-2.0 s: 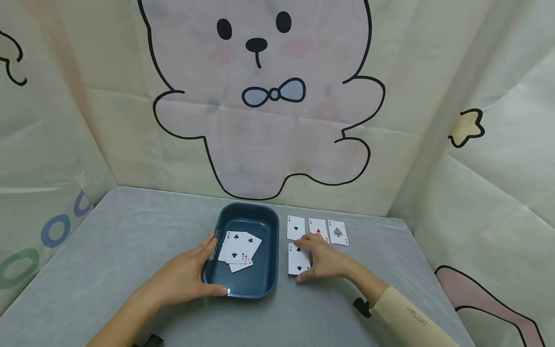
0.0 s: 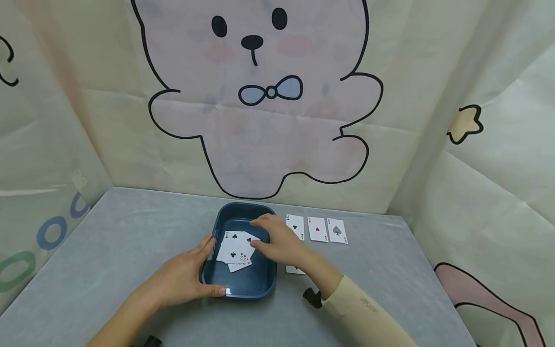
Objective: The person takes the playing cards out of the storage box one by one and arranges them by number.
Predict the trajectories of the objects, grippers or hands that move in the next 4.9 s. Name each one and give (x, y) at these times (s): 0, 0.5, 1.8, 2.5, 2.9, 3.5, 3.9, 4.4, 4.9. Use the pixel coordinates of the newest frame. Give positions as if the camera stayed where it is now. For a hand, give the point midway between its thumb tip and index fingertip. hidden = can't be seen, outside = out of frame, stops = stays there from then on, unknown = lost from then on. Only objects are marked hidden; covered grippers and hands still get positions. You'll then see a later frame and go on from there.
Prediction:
two of clubs playing card: (233, 247) (233, 247) (230, 246) (229, 244) (230, 244) (230, 241) (236, 235) (247, 232) (265, 233)
right hand: (253, 235) (236, 240) (229, 248) (230, 247) (231, 245) (232, 243) (236, 236) (247, 234) (264, 235)

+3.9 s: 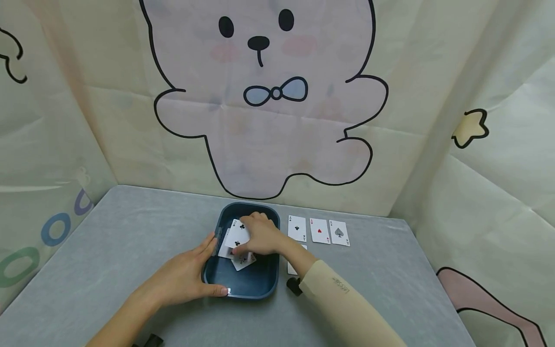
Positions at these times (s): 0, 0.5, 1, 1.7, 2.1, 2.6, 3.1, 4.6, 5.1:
two of clubs playing card: (239, 235) (251, 232) (268, 234) (299, 236) (313, 243) (323, 251) (325, 260) stops
right hand: (238, 236) (250, 234) (267, 236) (298, 240) (313, 244) (324, 253) (326, 262) (304, 236) (284, 228)

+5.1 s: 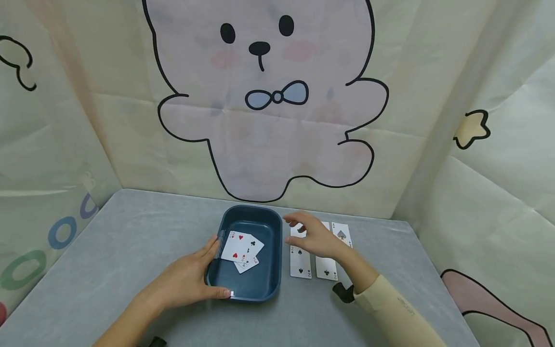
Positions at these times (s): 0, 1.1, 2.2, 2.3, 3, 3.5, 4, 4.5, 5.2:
two of hearts playing card: (238, 247) (238, 247) (235, 246) (236, 246) (238, 239) (246, 235) (261, 236) (285, 238) (319, 248)
right hand: (286, 230) (242, 227) (238, 248) (238, 248) (238, 240) (244, 236) (260, 238) (285, 239) (321, 250)

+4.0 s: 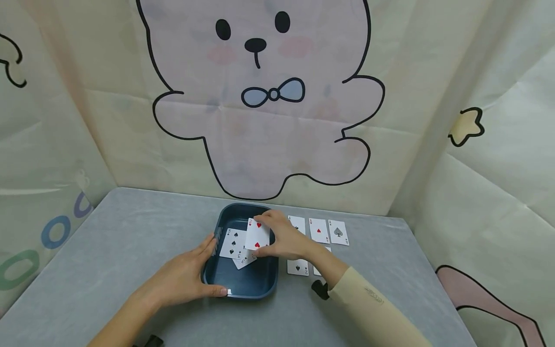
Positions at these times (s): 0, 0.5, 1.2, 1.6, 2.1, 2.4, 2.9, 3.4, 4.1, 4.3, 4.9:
two of hearts playing card: (258, 234) (282, 236) (316, 245) (333, 257) (345, 261) stops
right hand: (257, 236) (282, 237) (317, 248) (334, 259) (347, 264) (348, 265) (348, 265) (346, 251) (319, 235) (311, 231) (275, 228)

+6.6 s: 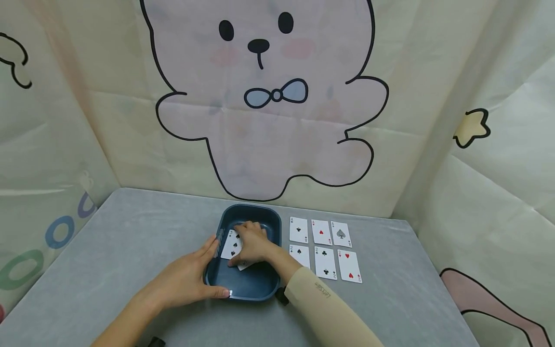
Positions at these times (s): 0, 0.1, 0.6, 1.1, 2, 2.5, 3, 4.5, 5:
three of spades playing card: (233, 245) (234, 245) (234, 246) (238, 240) (258, 240) (269, 250) (284, 268) (296, 304) (296, 308)
right hand: (233, 246) (233, 246) (235, 247) (237, 241) (257, 241) (269, 251) (285, 269) (301, 300) (289, 280)

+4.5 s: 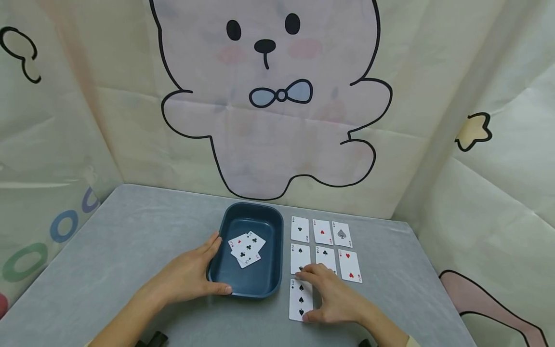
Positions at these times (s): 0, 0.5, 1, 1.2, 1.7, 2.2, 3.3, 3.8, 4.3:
three of clubs playing card: (248, 249) (248, 249) (248, 249) (248, 249) (248, 249) (245, 247) (244, 250) (244, 240) (262, 235)
right hand: (302, 298) (291, 278) (271, 255) (263, 248) (247, 240) (245, 244) (244, 249) (243, 239) (259, 235)

